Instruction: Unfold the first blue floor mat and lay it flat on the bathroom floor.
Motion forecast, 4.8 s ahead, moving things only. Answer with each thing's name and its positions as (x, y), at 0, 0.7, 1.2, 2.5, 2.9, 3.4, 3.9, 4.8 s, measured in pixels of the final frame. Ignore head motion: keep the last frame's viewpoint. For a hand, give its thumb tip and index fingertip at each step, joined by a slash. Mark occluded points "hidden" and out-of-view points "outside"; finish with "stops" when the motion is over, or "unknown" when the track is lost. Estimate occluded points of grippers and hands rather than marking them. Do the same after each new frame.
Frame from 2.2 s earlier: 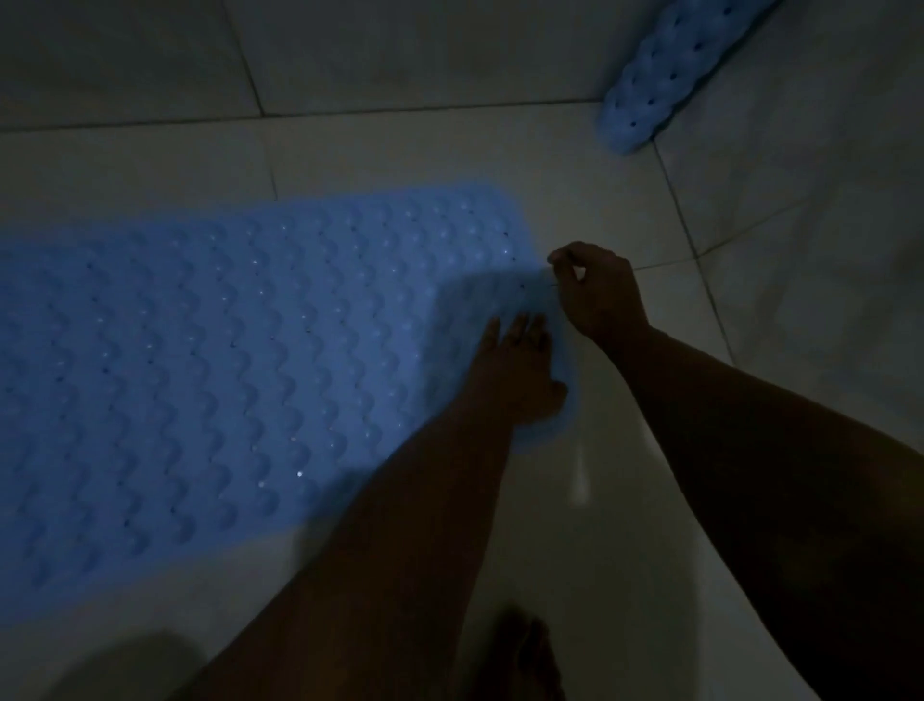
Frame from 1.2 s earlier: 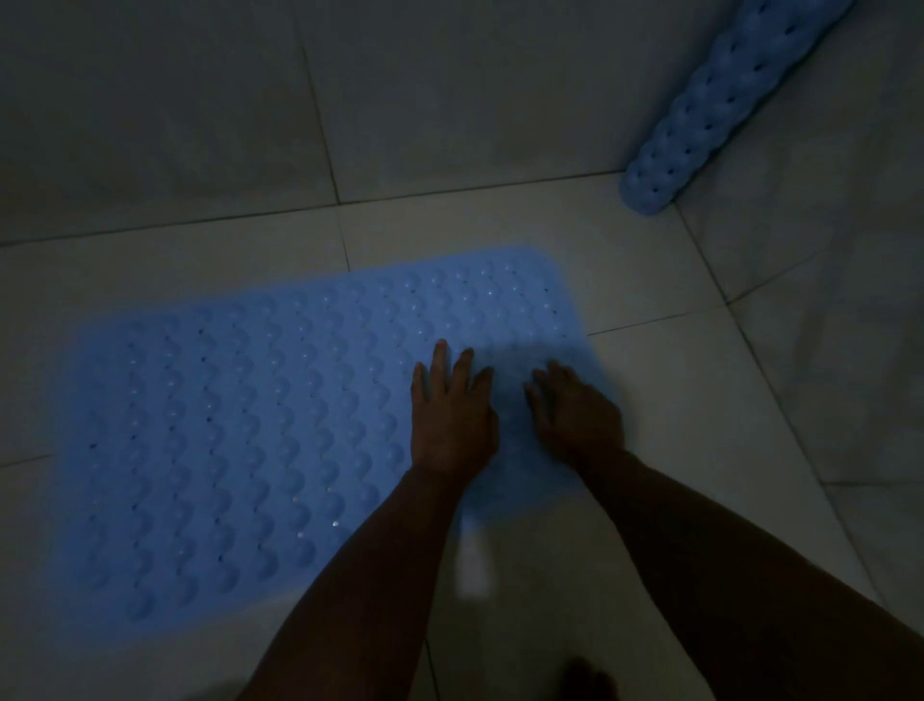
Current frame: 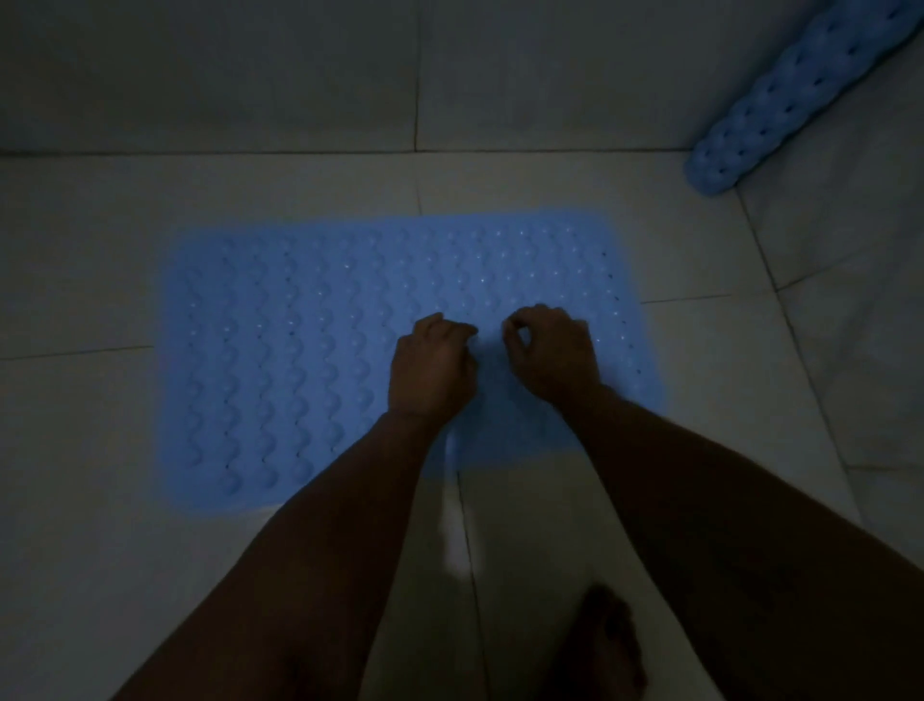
left hand: (464, 358)/(468, 335) (364, 379)/(366, 351) (424, 418)/(407, 367) (220, 402)/(223, 372) (227, 407)/(224, 374) (303, 430)/(269, 374) (206, 399)/(211, 369) (90, 395)/(86, 364)
right hand: (508, 324)/(513, 326) (403, 397)/(436, 351) (412, 320)/(425, 323) (260, 444)/(291, 383) (249, 374)/(277, 371) (281, 345)/(284, 342) (256, 363)/(263, 354) (158, 455)/(175, 400)

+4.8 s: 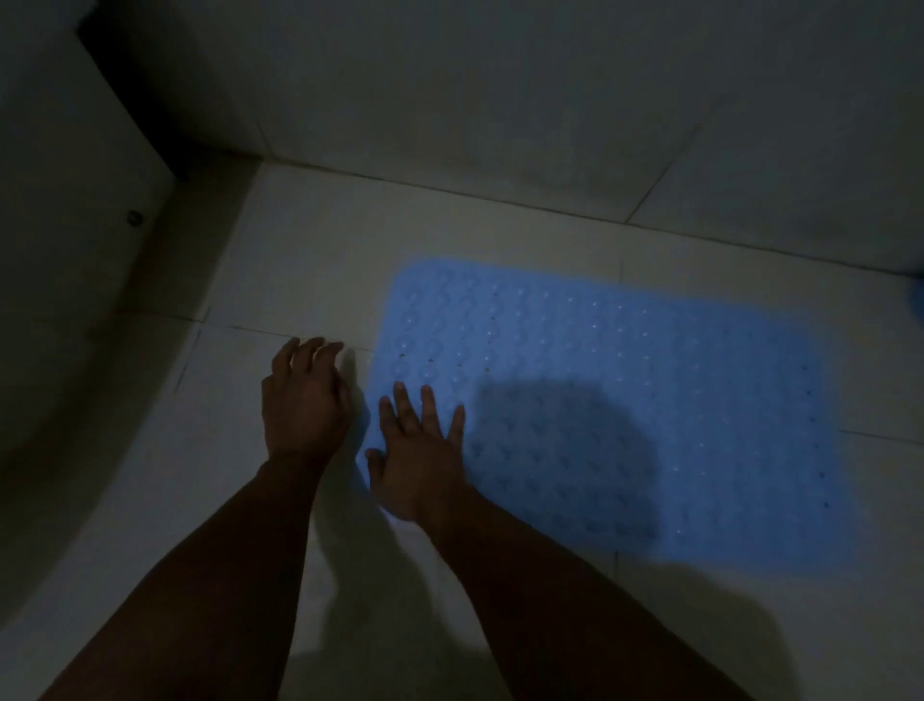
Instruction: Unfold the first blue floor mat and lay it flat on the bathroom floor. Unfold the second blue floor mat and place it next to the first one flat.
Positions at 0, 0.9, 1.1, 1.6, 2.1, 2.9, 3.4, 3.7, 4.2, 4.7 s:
blue bubble-textured bath mat: (917, 299) (917, 299) outside outside (896, 69) outside (915, 506) (640, 616) outside outside
left hand: (337, 383)/(332, 354) outside outside outside outside outside unknown
right hand: (370, 451)/(386, 402) outside outside outside outside outside outside (889, 539)/(890, 492) outside outside

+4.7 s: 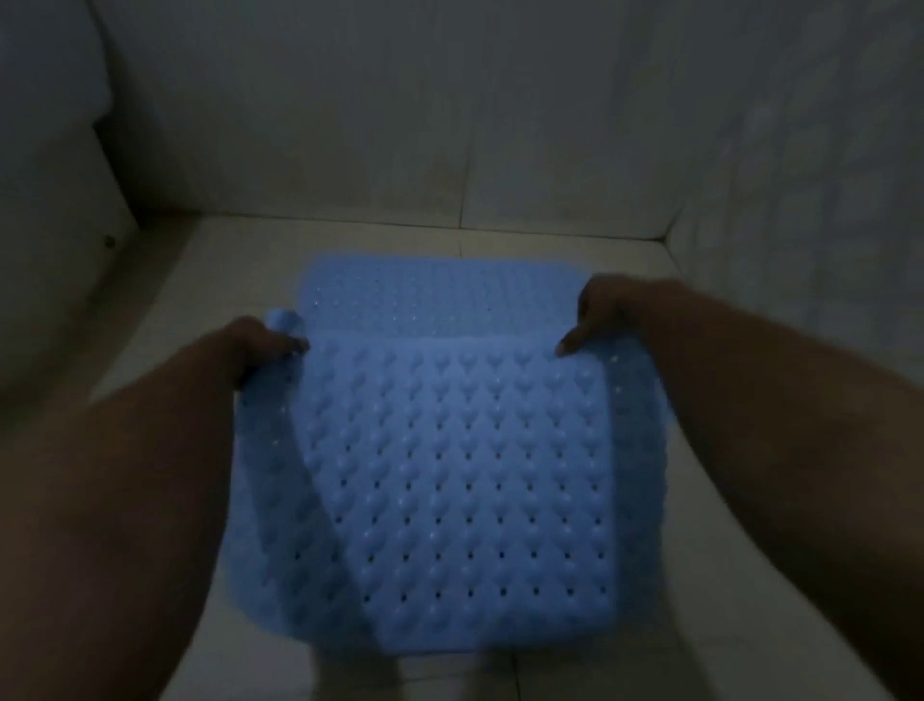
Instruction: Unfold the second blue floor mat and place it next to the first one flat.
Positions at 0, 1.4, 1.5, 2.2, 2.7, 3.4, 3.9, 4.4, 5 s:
blue bubble-textured bath mat: (450, 489) (466, 516) (466, 516) (457, 510) (462, 512) (474, 507) stops
left hand: (310, 346)/(270, 356) (413, 491)/(370, 435) (414, 490)/(371, 433) (413, 485)/(369, 428) (417, 488)/(374, 429) (415, 483)/(376, 427) (410, 479)/(375, 430) (412, 478)/(378, 430) (366, 439)/(334, 399)
right hand: (556, 355)/(590, 325) (511, 481)/(546, 444) (517, 481)/(548, 444) (538, 467)/(561, 443) (632, 489)/(698, 482) (437, 477)/(456, 437) (431, 485)/(458, 439) (432, 485)/(460, 437) (397, 427)/(415, 398)

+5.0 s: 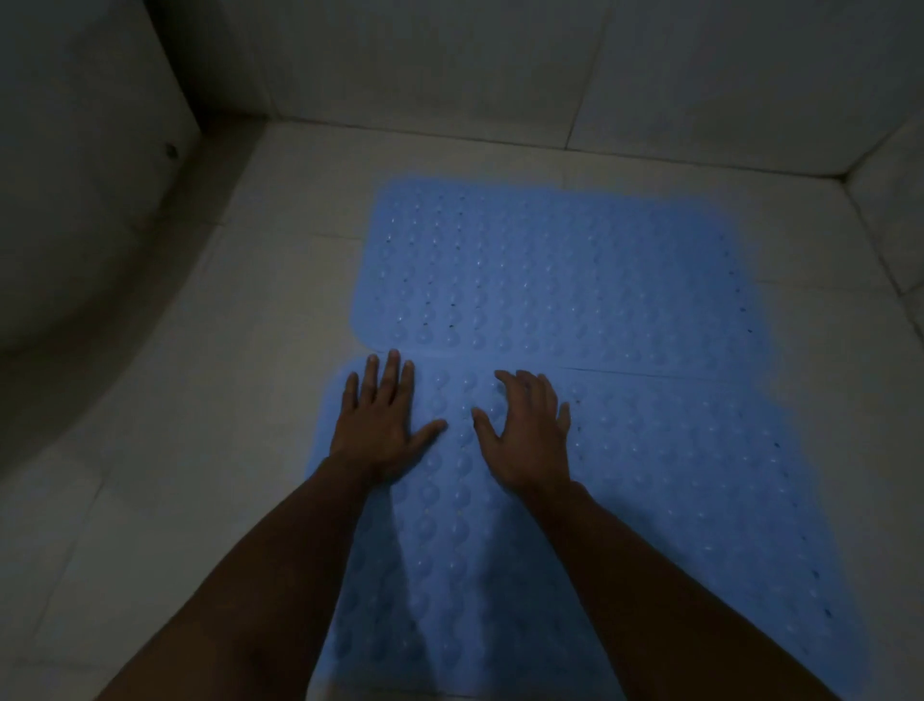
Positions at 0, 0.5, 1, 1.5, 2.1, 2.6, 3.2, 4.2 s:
left hand: (440, 415)/(405, 360) (438, 412)/(398, 362) (374, 393)/(370, 368) (349, 376)/(342, 355) (542, 416)/(513, 373) (547, 423)/(525, 380) (526, 386)/(513, 358) (683, 450)/(649, 396)
right hand: (478, 407)/(501, 373) (483, 388)/(496, 364) (397, 405)/(427, 366) (383, 415)/(425, 364) (559, 370)/(551, 356) (604, 377)/(594, 368) (541, 409)/(571, 371) (715, 365)/(704, 366)

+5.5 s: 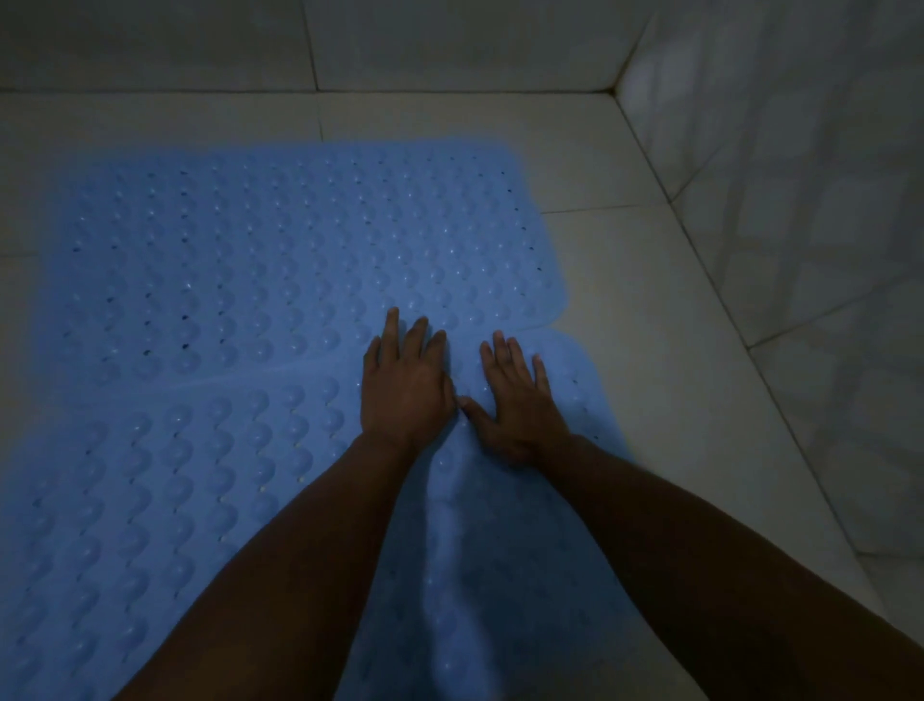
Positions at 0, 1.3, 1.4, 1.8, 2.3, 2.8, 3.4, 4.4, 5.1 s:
left hand: (439, 374)/(432, 338) (545, 366)/(538, 335) (517, 394)/(511, 356) (466, 417)/(459, 381) (541, 444)/(518, 388) (556, 469)/(512, 393) (362, 439)/(361, 399) (447, 472)/(412, 408) (248, 461)/(263, 438)
right hand: (463, 398)/(485, 349) (601, 329)/(586, 325) (560, 376)/(554, 363) (501, 448)/(535, 384) (545, 344)/(549, 339) (535, 342)/(541, 344) (398, 466)/(432, 407) (432, 349)/(433, 351) (317, 431)/(327, 396)

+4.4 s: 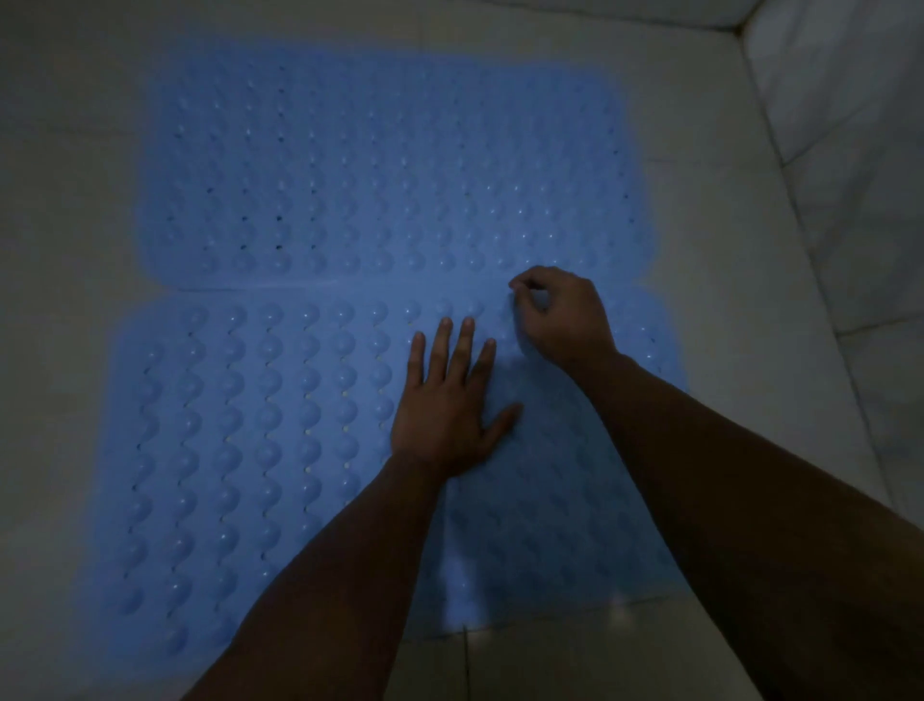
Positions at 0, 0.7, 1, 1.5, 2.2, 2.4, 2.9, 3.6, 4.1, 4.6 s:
left hand: (514, 406)/(485, 342) (342, 363)/(349, 346) (291, 365)/(289, 330) (330, 368)/(331, 333) (409, 406)/(370, 342) (392, 381)/(369, 337) (208, 386)/(205, 340) (290, 391)/(271, 339) (325, 415)/(278, 342) (71, 386)/(90, 348)
right hand: (519, 284)/(515, 288) (402, 347)/(410, 316) (345, 400)/(390, 341) (365, 330)/(393, 294) (397, 272)/(393, 265) (386, 274)/(382, 278) (236, 416)/(295, 348) (299, 297)/(299, 287) (339, 321)/(330, 315) (155, 410)/(183, 352)

